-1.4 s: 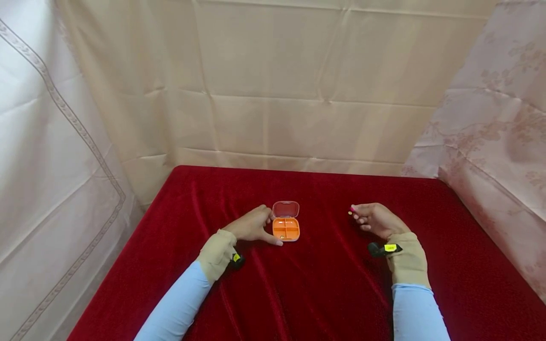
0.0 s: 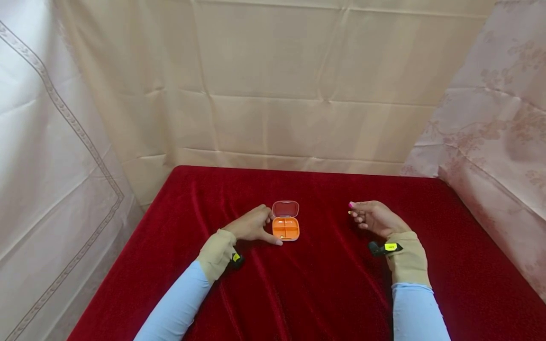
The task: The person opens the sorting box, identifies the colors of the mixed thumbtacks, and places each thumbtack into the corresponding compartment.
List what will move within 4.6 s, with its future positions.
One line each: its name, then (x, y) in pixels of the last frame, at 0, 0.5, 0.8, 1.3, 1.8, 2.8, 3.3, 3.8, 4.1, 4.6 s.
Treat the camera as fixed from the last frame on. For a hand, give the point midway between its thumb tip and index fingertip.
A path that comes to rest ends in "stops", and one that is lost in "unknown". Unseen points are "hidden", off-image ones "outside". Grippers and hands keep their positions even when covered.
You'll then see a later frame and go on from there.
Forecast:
pink thumbtack: (352, 205) (346, 206) (343, 207) (335, 207) (332, 207) (323, 209) (319, 210) (314, 212) (311, 214) (307, 216)
right hand: (351, 207) (345, 210) (342, 209) (336, 209) (332, 208) (324, 210) (320, 212) (316, 212) (313, 214) (308, 217)

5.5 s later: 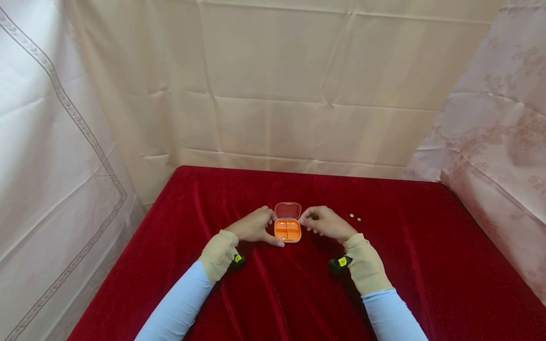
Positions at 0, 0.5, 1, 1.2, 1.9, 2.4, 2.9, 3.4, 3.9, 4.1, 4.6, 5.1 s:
pink thumbtack: (300, 221) (296, 221) (292, 222) (290, 222) (284, 224) (283, 225) (284, 224) hidden hidden hidden hidden hidden
right hand: (302, 222) (297, 224) (293, 224) (291, 224) (285, 225) (285, 225) (286, 225) (296, 219) (298, 219) (299, 218) (306, 214) (312, 212)

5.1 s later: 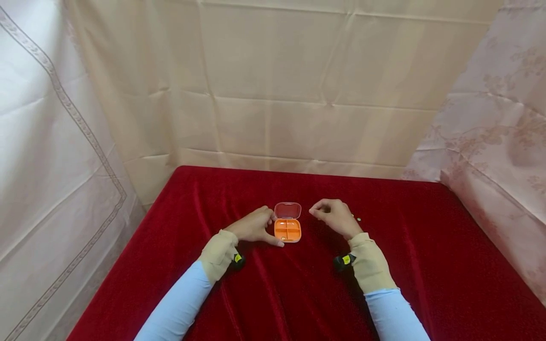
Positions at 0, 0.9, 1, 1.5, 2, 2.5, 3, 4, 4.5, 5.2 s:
yellow thumbtack: (351, 215) (351, 215) (351, 215) (351, 215) (351, 215) (351, 215) (352, 215) (358, 204) (357, 202) (351, 203)
right hand: (312, 212) (329, 207) (331, 207) (341, 206) (349, 207) (352, 211) (354, 214) (357, 207) (359, 205) (353, 206)

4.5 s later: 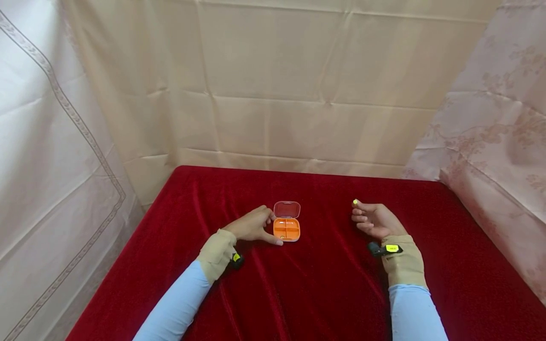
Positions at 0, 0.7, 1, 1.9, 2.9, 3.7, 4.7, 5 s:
yellow thumbtack: (355, 202) (350, 202) (346, 204) (337, 208) (328, 211) (318, 214) (305, 219) (302, 220)
right hand: (357, 204) (352, 205) (347, 207) (338, 211) (329, 214) (318, 216) (307, 222) (304, 223)

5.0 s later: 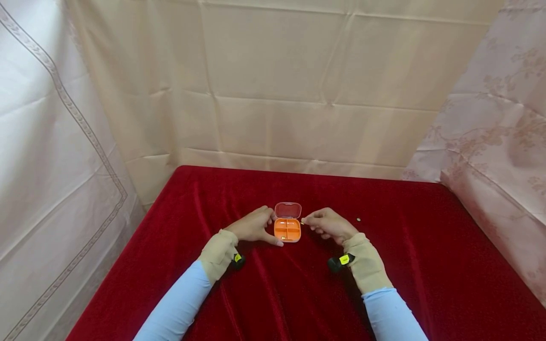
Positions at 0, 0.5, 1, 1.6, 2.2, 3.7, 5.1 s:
right hand: (305, 223) (300, 224) (298, 225) (296, 225) (295, 224) (300, 218) (328, 207)

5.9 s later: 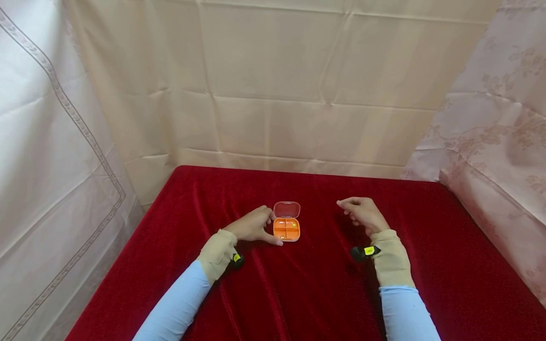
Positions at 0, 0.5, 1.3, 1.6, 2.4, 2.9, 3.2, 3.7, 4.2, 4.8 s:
green thumbtack: (358, 218) (358, 218) (358, 218) (358, 218) (358, 218) (359, 215) (361, 205) (361, 203) (357, 204) (351, 206)
right hand: (339, 204) (346, 205) (357, 208) (358, 211) (358, 218) (361, 218) (359, 209) (362, 206) (360, 208) (354, 210)

